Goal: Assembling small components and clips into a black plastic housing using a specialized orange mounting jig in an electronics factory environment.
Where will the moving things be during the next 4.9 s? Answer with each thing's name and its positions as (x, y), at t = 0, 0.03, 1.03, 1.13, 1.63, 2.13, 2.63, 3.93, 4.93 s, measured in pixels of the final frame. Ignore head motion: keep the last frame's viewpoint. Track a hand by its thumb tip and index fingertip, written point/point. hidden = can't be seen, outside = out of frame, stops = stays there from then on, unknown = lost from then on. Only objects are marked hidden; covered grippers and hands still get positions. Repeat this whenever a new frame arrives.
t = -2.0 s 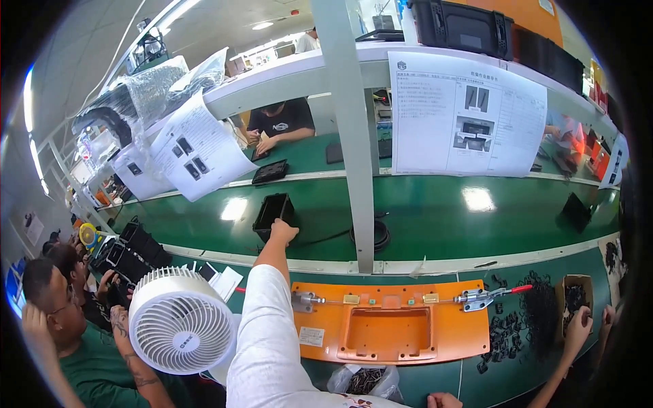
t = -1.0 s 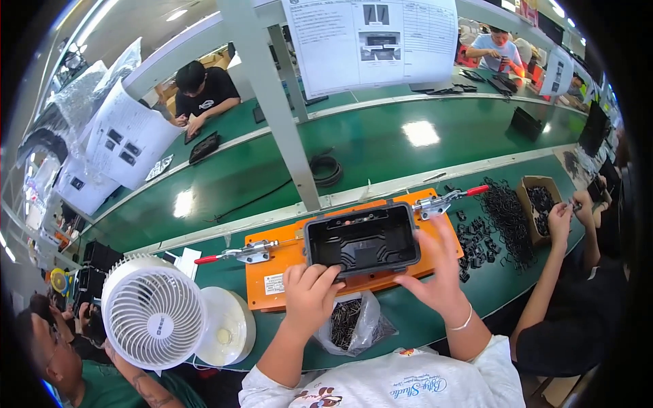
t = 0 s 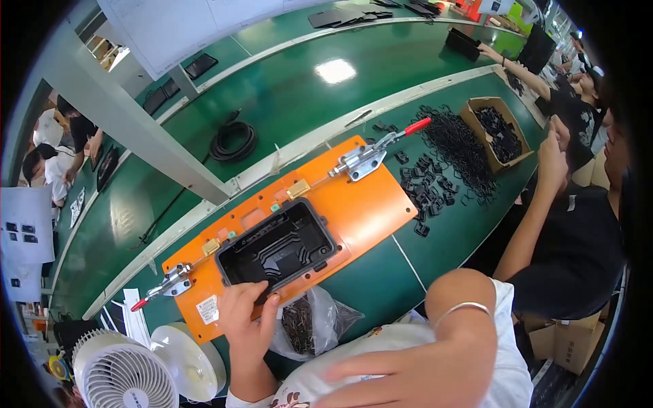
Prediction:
black plastic latch clip: hidden hidden hidden hidden (275, 301) (249, 325) (225, 310) (227, 231) (226, 231)
black plastic latch clip: hidden hidden (359, 295) (334, 309) (299, 307) (291, 307) (304, 219) (286, 194) (285, 194)
left hand: (275, 298)/(263, 288) (277, 296)/(266, 287) (339, 316)/(327, 281) (345, 315)/(335, 273) (279, 297)/(277, 284) (273, 324)/(269, 307) (239, 312)/(231, 290) (229, 226)/(225, 225) (229, 226)/(216, 230)
right hand: outside outside (372, 285)/(350, 257) (343, 296)/(325, 267) (312, 299)/(300, 278) (302, 297)/(299, 288) (313, 213)/(323, 204) (291, 189)/(287, 175) (286, 191)/(288, 183)

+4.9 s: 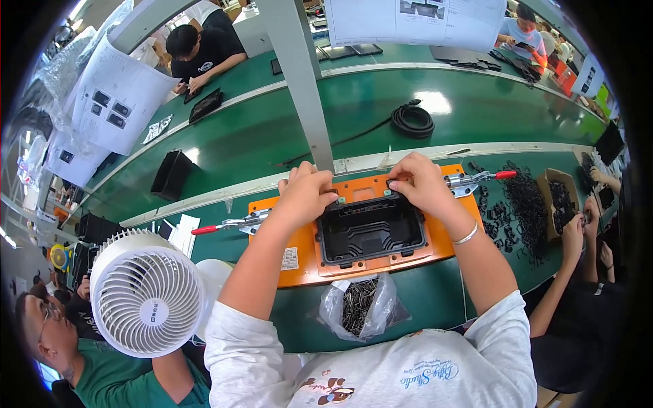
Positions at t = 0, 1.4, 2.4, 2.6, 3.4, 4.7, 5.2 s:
left hand: (331, 194)/(320, 193) (355, 314)/(352, 313) (304, 219)/(306, 212) (307, 209)/(311, 201) (393, 211)/(379, 171) (254, 239)/(235, 229) (234, 234)/(229, 231)
right hand: (391, 185)/(395, 179) (373, 314)/(369, 308) (414, 197)/(415, 181) (442, 199)/(446, 174) (528, 164)/(512, 166) (478, 174)/(471, 179) (476, 186)/(483, 182)

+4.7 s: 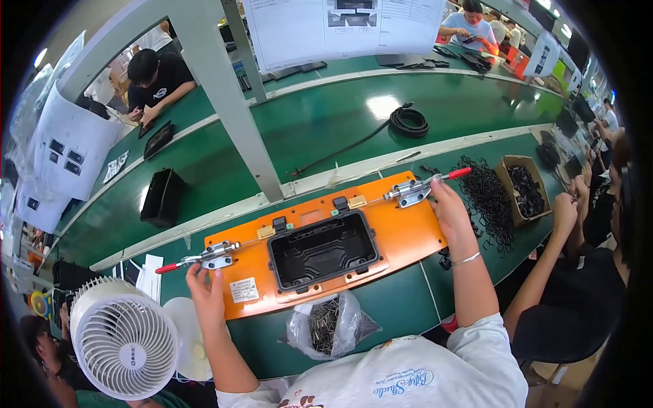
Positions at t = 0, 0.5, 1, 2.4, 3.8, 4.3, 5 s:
black plastic latch clip: (280, 224) (280, 224) (289, 221) (293, 221) (296, 222) stops
red-handled toggle clamp lever: (166, 268) (166, 268) (162, 254) hidden (204, 235) hidden hidden
left hand: (218, 270)/(199, 262) (198, 267)/(194, 264) (141, 254)/(148, 250) (199, 218)/(204, 236) (212, 215)/(212, 239) (255, 218)/(248, 235) (170, 248)/(155, 249)
right hand: (435, 177)/(429, 182) (433, 189)/(440, 185) (300, 225)/(301, 212) (303, 236)/(297, 209) (305, 223)/(308, 216) (303, 223)/(305, 216) (313, 214)/(322, 199)

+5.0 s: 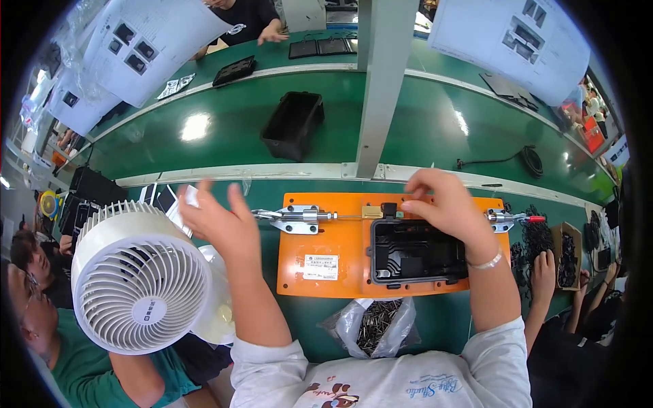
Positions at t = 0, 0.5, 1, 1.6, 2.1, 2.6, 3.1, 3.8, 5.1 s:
black plastic housing: (418, 250) (434, 241) (434, 231) (450, 133) stops
black plastic housing: (293, 124) (293, 124) (293, 124) (316, 112) (410, 216) (456, 253) (446, 236) (411, 248) (436, 255)
black plastic latch clip: (389, 210) (403, 185) (426, 194) hidden hidden hidden hidden hidden hidden
black plastic latch clip: hidden (465, 190) (474, 176) (466, 111) stops
left hand: (228, 192)/(211, 189) (393, 257)/(375, 255) (420, 262)/(392, 261) (326, 143)/(310, 135) (352, 279)/(345, 263) (395, 300)/(402, 284) (389, 283)/(392, 265) (378, 292)/(378, 261) (395, 264)/(403, 261)
right hand: (407, 209)/(419, 196) (478, 235)/(490, 240) (490, 210)/(496, 221) (483, 154)/(488, 151) (459, 262)/(464, 242) (463, 292)/(454, 281) (455, 273)/(449, 261) (482, 265)/(486, 255) (441, 293)/(437, 270)

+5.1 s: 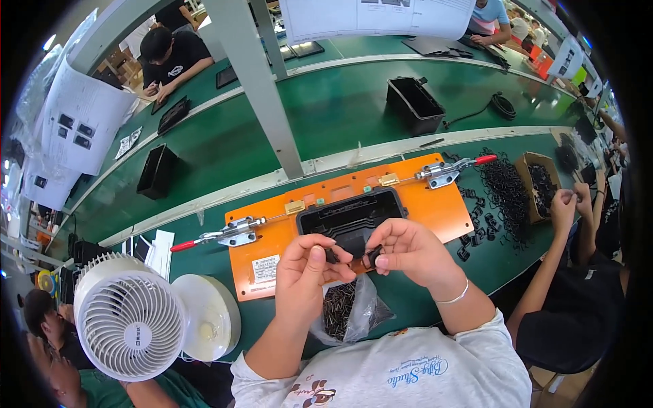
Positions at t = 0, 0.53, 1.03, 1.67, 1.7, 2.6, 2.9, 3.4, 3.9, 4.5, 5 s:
black plastic latch clip: (331, 255) (297, 253) (268, 239) (306, 201) (307, 201) (308, 201) (308, 201) (308, 201) (308, 201) hidden hidden
black plastic latch clip: (373, 256) (388, 191) (377, 181) (371, 180) stops
red-handled toggle clamp lever: (486, 159) (486, 159) (486, 159) (486, 159) (486, 159) (486, 159) (486, 159) (486, 159) (486, 159) (486, 159) (479, 143)
left hand: (316, 248)/(328, 244) (300, 257)/(301, 246) (270, 241)/(270, 226) (304, 197)/(302, 193) (305, 196)/(302, 192) (311, 201)/(306, 191) (336, 319)/(335, 315) (331, 317)/(334, 308) (288, 213)/(289, 206) (326, 215)/(314, 177) (370, 210)/(351, 173)
right hand: (379, 264)/(370, 243) (391, 198)/(391, 184) (376, 182)/(375, 174) (377, 179)/(378, 160) (376, 181)/(377, 162) (370, 209)/(371, 177) (355, 321)/(353, 316) (372, 257)/(367, 251) (401, 187)/(391, 171) (496, 159)/(503, 157) (493, 109)/(489, 129)

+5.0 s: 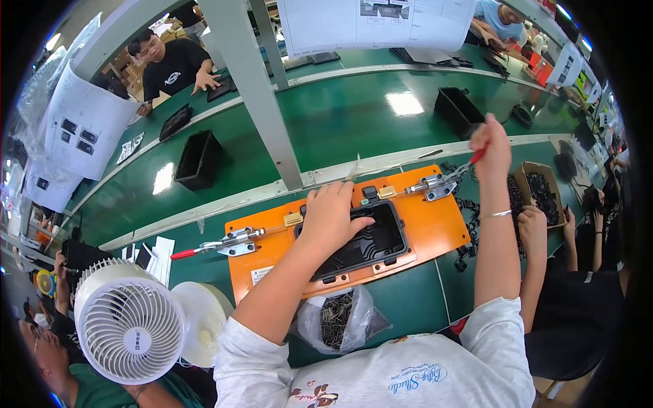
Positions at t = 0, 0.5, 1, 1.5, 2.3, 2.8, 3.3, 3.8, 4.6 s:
red-handled toggle clamp lever: (479, 154) (466, 155) (485, 169) stops
red-handled toggle clamp lever: (183, 255) (183, 255) (190, 251) (171, 240) hidden hidden hidden hidden (179, 255)
left hand: (369, 221)/(351, 184) (335, 230)/(319, 202) (174, 248)/(182, 245) (137, 228)/(153, 230) (172, 204)/(190, 228) (165, 208)/(187, 227) (245, 195)/(244, 221) (215, 197)/(226, 222) (321, 254)/(299, 262)
right hand: (493, 119)/(489, 140) (463, 125)/(466, 138) (317, 207)/(317, 192) (311, 219)/(313, 205) (312, 213)/(321, 205) (314, 212)/(323, 205) (312, 211)/(321, 201) (315, 211)/(328, 200) (390, 230)/(411, 213)

